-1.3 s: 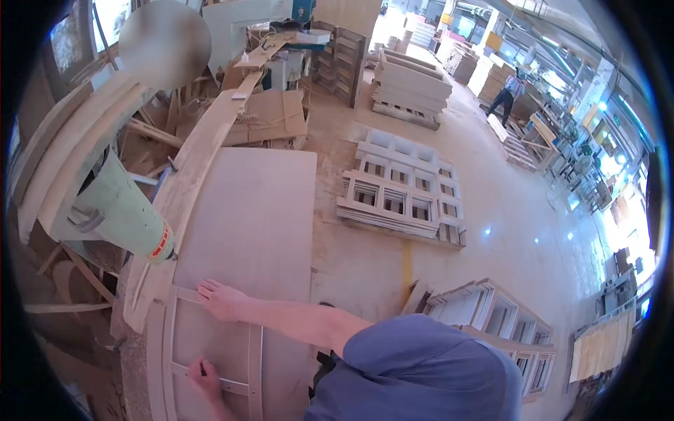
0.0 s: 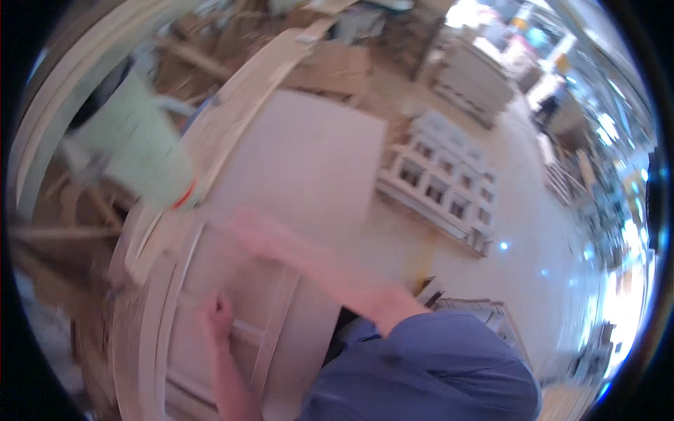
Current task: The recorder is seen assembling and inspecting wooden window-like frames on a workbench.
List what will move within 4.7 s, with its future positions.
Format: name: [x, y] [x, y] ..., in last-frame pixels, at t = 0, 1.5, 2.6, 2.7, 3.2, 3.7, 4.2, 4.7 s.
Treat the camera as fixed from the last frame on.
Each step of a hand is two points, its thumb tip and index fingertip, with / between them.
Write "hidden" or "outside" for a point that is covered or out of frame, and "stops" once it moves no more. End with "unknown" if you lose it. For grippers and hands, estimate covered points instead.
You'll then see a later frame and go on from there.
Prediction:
three-pane wooden frame: [211, 368] [208, 352] [220, 297] [220, 297] [218, 294] [225, 279] [233, 255] [242, 231]
left hand: [220, 296]/[221, 301] [210, 308]/[208, 303] [233, 224]/[229, 219] [233, 224]/[230, 218] [212, 318]/[216, 326] [211, 302]/[209, 297] [221, 278]/[219, 272] [232, 252]/[230, 248]
right hand: [241, 241]/[234, 231] [234, 248]/[226, 230] [249, 273]/[245, 263] [250, 274]/[245, 263] [247, 269]/[245, 261] [246, 255]/[253, 249] [258, 229]/[264, 224] [270, 206]/[274, 201]

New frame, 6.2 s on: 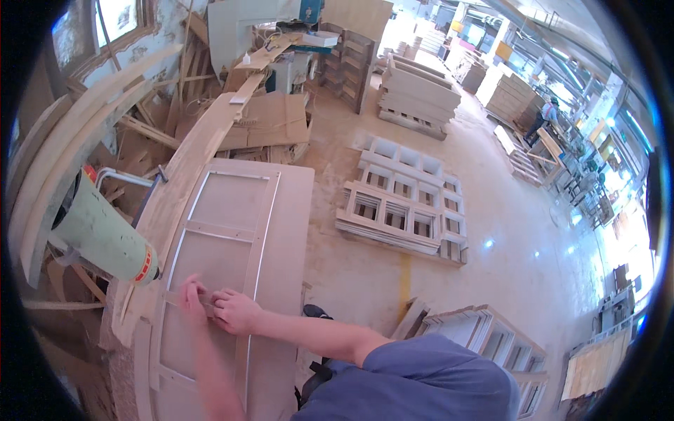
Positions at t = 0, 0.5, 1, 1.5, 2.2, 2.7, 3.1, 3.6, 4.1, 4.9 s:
three-pane wooden frame: [211, 268] [210, 273] [211, 269] [211, 266] [214, 247] [215, 250] [217, 249] [216, 249] [223, 250] [258, 270]
left hand: [189, 289]/[195, 285] [190, 367]/[189, 363] [188, 364]/[188, 364] [189, 358]/[191, 360] [192, 337]/[191, 336] [194, 335]/[195, 337] [196, 333]/[197, 336] [198, 335]/[198, 336] [203, 335]/[203, 336] [223, 359]/[222, 358]
right hand: [218, 322]/[218, 315] [216, 322]/[221, 319] [216, 321]/[219, 316] [222, 311]/[226, 310] [226, 293]/[230, 289] [229, 290]/[230, 285] [231, 289]/[233, 284] [233, 290]/[235, 285] [236, 291]/[239, 287] [268, 323]/[267, 316]

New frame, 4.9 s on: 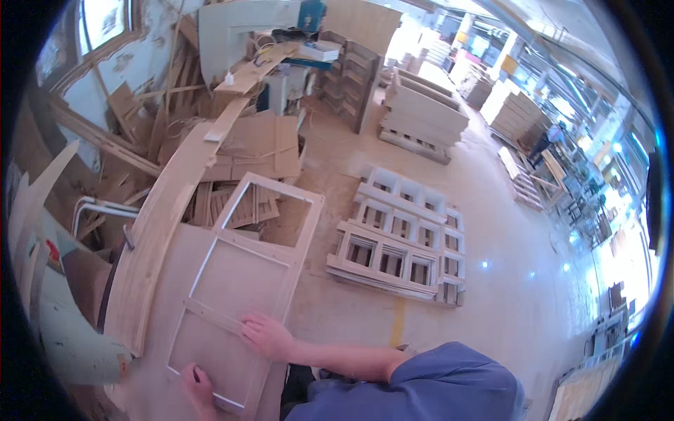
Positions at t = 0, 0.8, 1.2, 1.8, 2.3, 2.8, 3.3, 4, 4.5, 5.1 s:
three-pane wooden frame: [240, 286] [288, 315] [384, 288] [430, 288] [389, 287] [382, 268] stops
three-pane wooden frame: outside outside outside outside outside outside outside outside outside [519, 343]
left hand: [197, 373]/[195, 372] [206, 390]/[193, 393] [274, 343]/[252, 341] [357, 246]/[348, 235] [335, 242]/[328, 235] [332, 278]/[331, 270] [337, 293]/[334, 296] [375, 333]/[375, 331] [340, 351]/[340, 345] outside
right hand: [245, 342]/[245, 335] [332, 296]/[339, 288] [406, 288]/[415, 292] [442, 301]/[446, 310] [406, 299]/[411, 304] [389, 300]/[392, 302] [439, 354]/[442, 354] outside outside [528, 333]/[520, 341]

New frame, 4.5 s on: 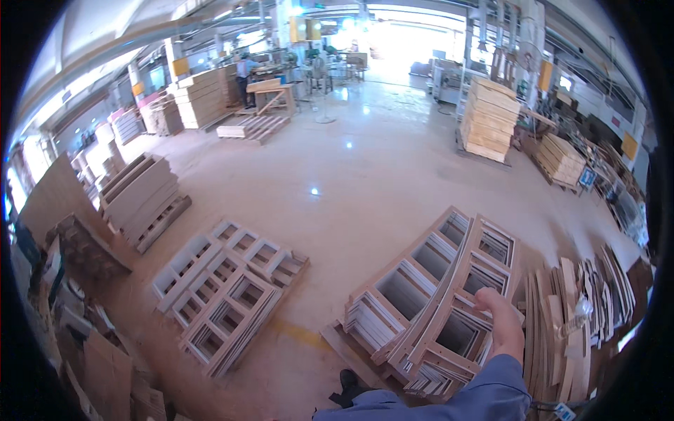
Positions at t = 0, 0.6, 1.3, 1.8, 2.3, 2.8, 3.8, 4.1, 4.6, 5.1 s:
three-pane wooden frame: [482, 282] [322, 264] [137, 420] hidden hidden hidden hidden hidden hidden hidden
left hand: [276, 402]/[273, 397] outside/[347, 416] outside unknown
right hand: [474, 310]/[479, 302] [314, 251]/[322, 259] outside outside outside unknown

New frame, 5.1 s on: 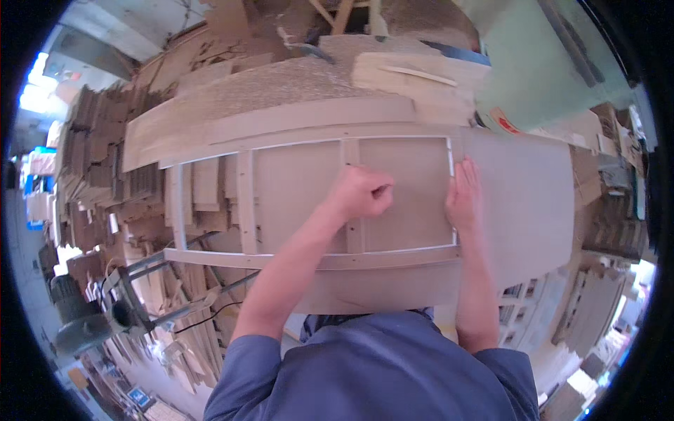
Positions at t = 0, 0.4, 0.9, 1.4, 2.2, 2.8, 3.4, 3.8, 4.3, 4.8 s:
three-pane wooden frame: [298, 198] [299, 196] [314, 195] [325, 194] [342, 190] [372, 191] [376, 188] [381, 185] [386, 191] [410, 190]
left hand: [383, 189]/[388, 186] [384, 189]/[390, 185] [403, 187]/[405, 187] [412, 186]/[415, 183] [433, 184]/[432, 185] [452, 185]/[451, 186] [460, 178]/[461, 176] [470, 180]/[469, 177] [353, 194]/[359, 190] [389, 189]/[390, 187]
right hand: [454, 180]/[457, 167] [454, 179]/[457, 167] [468, 177]/[469, 165] [475, 179]/[478, 167] [489, 177]/[491, 166] [505, 176]/[506, 164] [427, 232]/[438, 219] [439, 216]/[449, 204] [437, 216]/[446, 208] [459, 212]/[467, 207]

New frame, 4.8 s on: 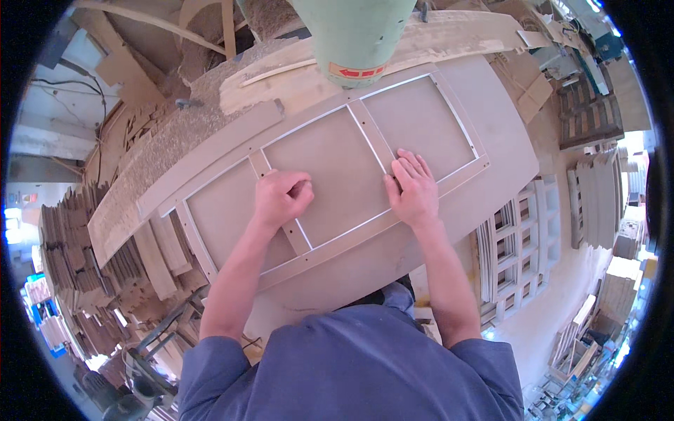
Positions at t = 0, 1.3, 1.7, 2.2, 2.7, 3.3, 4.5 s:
three-pane wooden frame: [326, 177] [387, 149] [390, 147] [388, 144] [392, 142] [405, 134] [451, 114]
left hand: [306, 185]/[306, 183] [374, 146]/[369, 151] [378, 144]/[372, 148] [267, 190]/[269, 187] [278, 175]/[276, 179] [296, 167]/[294, 169] [359, 136]/[354, 139]
right hand: [390, 176]/[395, 168] [402, 191]/[405, 188] [357, 198]/[359, 190] [361, 195]/[363, 195] [372, 186]/[374, 186] [386, 177]/[389, 178] [437, 150]/[441, 151]

